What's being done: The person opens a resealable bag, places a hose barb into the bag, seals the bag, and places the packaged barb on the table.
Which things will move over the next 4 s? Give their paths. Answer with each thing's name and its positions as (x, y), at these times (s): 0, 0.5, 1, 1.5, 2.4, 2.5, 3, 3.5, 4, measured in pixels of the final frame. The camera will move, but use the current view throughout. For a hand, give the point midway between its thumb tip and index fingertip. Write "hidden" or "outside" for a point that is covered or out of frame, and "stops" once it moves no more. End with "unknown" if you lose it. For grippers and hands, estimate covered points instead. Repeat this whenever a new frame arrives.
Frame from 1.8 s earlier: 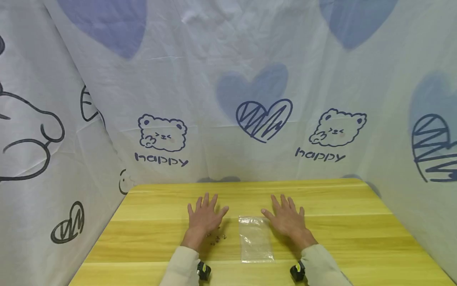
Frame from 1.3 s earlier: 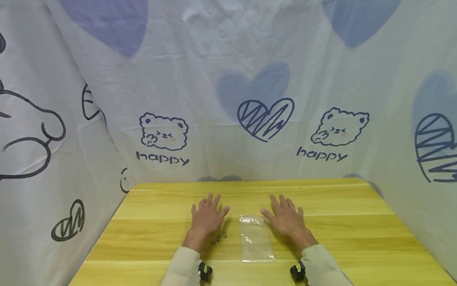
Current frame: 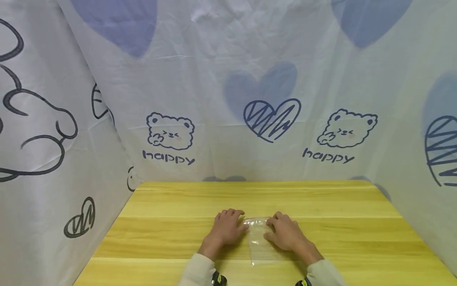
clear resealable plastic bag: (262, 241) (265, 241) (264, 241) (262, 237) (264, 231) (262, 230) (266, 230) (271, 230) (272, 231)
left hand: (244, 214) (251, 220) (251, 223) (247, 220) (247, 222) (248, 221) (253, 219) (256, 217) (260, 220)
right hand: (261, 225) (259, 231) (261, 234) (258, 236) (260, 231) (261, 231) (260, 228) (258, 222) (260, 223)

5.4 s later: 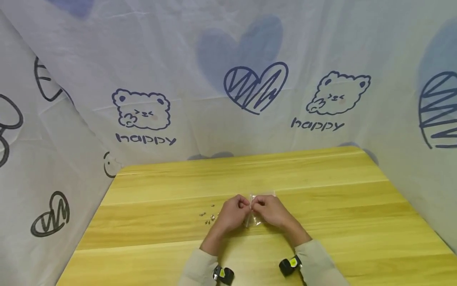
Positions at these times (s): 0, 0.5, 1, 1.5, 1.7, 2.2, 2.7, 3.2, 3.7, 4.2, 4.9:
left hand: (248, 202) (245, 206) (243, 204) (236, 199) (240, 199) (241, 203) (240, 203) (240, 205) (240, 209) (242, 208) (240, 201)

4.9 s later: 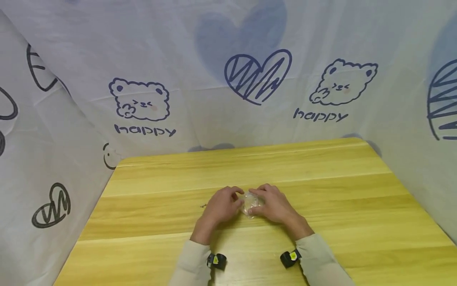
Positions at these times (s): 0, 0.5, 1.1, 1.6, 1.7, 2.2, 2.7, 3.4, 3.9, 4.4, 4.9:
small metal hose barb: (202, 207) hidden hidden (203, 206) (203, 206) (212, 197) (234, 197) (249, 202) hidden hidden hidden
left hand: (241, 194) (213, 190) (203, 201) (203, 203) (203, 203) (211, 194) (232, 193) (246, 198) (236, 192) (217, 189) (208, 196)

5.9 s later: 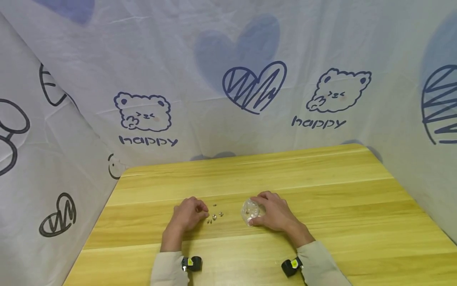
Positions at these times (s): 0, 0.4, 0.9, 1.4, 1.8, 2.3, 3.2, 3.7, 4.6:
small metal hose barb: (207, 213) (208, 212) (216, 208) (232, 198) (246, 203) (252, 208) hidden hidden hidden
left hand: (208, 210) (208, 211) (215, 204) (231, 196) (244, 200) (249, 204) (222, 195) (216, 200) (215, 202)

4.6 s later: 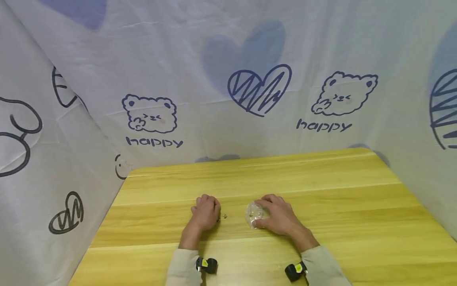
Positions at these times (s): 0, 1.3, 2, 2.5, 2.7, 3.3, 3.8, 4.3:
small metal hose barb: (218, 207) (252, 209) hidden hidden hidden hidden hidden hidden
small metal hose barb: hidden hidden hidden (211, 224) (211, 224) (211, 224) (211, 221) (218, 208)
left hand: (219, 203) (250, 205) (234, 200) (219, 202) (214, 207) (212, 218) (211, 216) (218, 204)

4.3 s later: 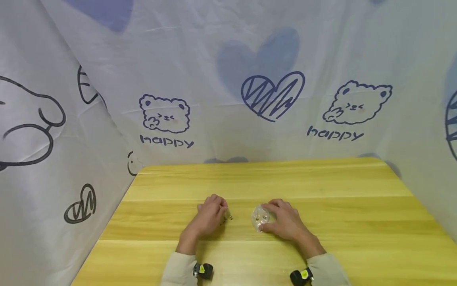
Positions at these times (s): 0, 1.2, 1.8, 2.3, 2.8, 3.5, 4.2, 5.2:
small metal hose barb: (226, 209) (258, 213) hidden hidden hidden hidden hidden hidden
small metal hose barb: (221, 223) (221, 223) (221, 223) (221, 223) (221, 223) (224, 218) (230, 214) (259, 215)
left hand: (226, 205) (256, 209) (247, 202) (232, 201) (224, 208) (224, 214) (229, 210) (256, 212)

